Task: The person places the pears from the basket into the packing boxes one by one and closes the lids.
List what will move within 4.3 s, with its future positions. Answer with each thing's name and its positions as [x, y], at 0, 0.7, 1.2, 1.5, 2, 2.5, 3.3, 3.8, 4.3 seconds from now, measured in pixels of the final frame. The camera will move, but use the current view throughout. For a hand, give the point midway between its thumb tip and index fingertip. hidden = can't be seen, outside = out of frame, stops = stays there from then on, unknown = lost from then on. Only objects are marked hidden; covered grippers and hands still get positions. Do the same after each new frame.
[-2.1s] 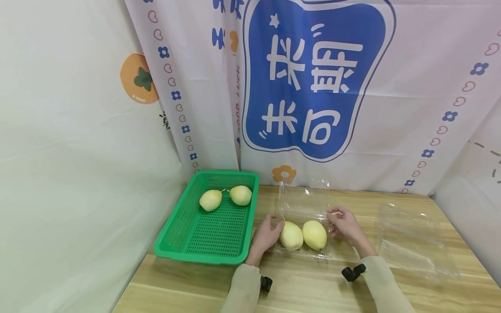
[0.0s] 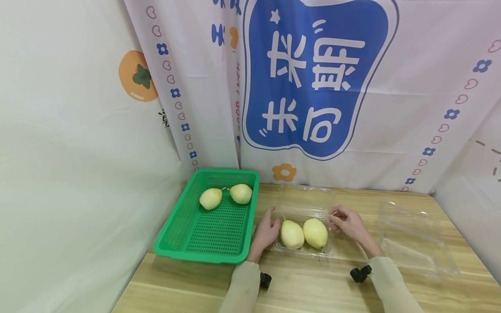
clear plastic clamshell box: [305, 223] [305, 225] [304, 232] [305, 233] [305, 234] stops
left hand: [270, 212] [271, 213] [271, 214] [272, 214] [271, 214] [271, 217] [271, 223] [272, 227] [270, 229]

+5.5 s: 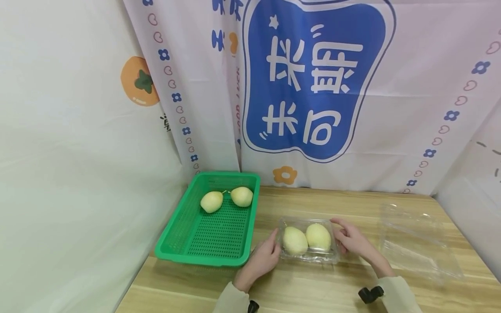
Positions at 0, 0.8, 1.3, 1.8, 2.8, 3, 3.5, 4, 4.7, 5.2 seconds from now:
clear plastic clamshell box: [308, 239] [310, 237] [310, 235] [311, 232] [310, 231] [310, 230] stops
pale yellow pear: [295, 241] [297, 239] [298, 235] [299, 232] [299, 231] stops
pale yellow pear: [319, 237] [321, 236] [321, 232] [322, 229] [321, 229] [321, 229] stops
left hand: [271, 235] [273, 232] [274, 229] stops

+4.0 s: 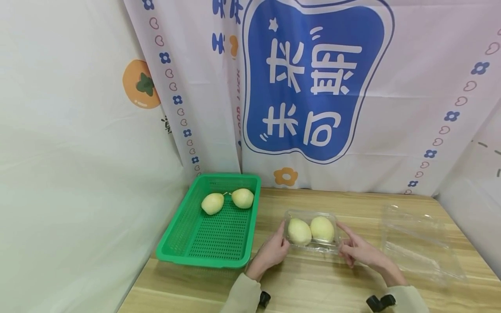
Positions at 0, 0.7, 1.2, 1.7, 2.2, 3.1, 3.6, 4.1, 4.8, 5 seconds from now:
clear plastic clamshell box: [312, 231] [310, 230] [310, 228] [309, 226] [308, 221] [307, 215] [306, 210] [305, 205] stops
pale yellow pear: [300, 231] [298, 231] [298, 229] [298, 227] [298, 222] [297, 216] [296, 211] [295, 206] stops
pale yellow pear: [323, 230] [321, 228] [321, 226] [320, 224] [318, 219] [318, 213] [317, 207] [315, 202] stops
left hand: [278, 229] [278, 229] [276, 227] [277, 224] [277, 221] [281, 215] [281, 211] [281, 207] stops
right hand: [330, 234] [329, 234] [328, 232] [328, 229] [327, 225] [326, 218] [325, 216] [322, 209] stops

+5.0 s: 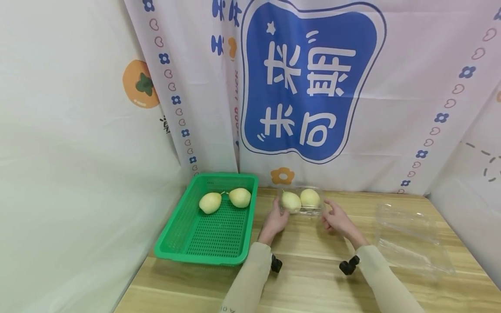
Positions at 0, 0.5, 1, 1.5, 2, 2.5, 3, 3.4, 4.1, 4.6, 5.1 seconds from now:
clear plastic clamshell box: [410, 241] [410, 241] [410, 241] [410, 241] [410, 241] [410, 241] [410, 241] [410, 241] [404, 241] [403, 243] [397, 243]
left hand: [275, 203] [275, 206] [278, 206] [296, 209] [315, 212] [327, 217] [340, 226] [350, 231] [369, 237] [371, 238] [365, 238]
right hand: [316, 205] [323, 211] [332, 215] [347, 216] [368, 217] [390, 220] [418, 222] [426, 230] [422, 236] [420, 237] [413, 237]

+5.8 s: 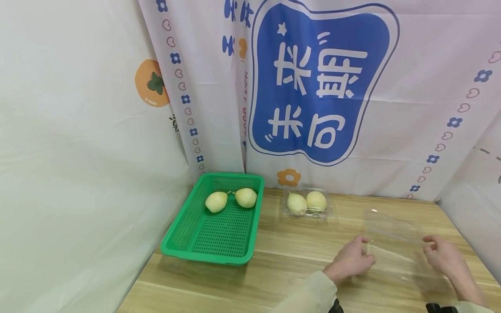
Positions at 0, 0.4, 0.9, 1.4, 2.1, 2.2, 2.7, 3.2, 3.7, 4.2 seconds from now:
clear plastic clamshell box: [398, 248] [392, 248] [383, 250] [377, 251] [370, 255] [369, 255] [361, 260] [355, 264] [347, 267] [339, 265]
left hand: [364, 249] [358, 250] [354, 251] [350, 251] [341, 255] [340, 255] [333, 261] [327, 264] [319, 268] [310, 267]
right hand: [416, 240] [410, 238] [398, 241] [392, 246] [383, 251] [381, 251] [373, 255] [368, 260] [361, 263] [352, 260]

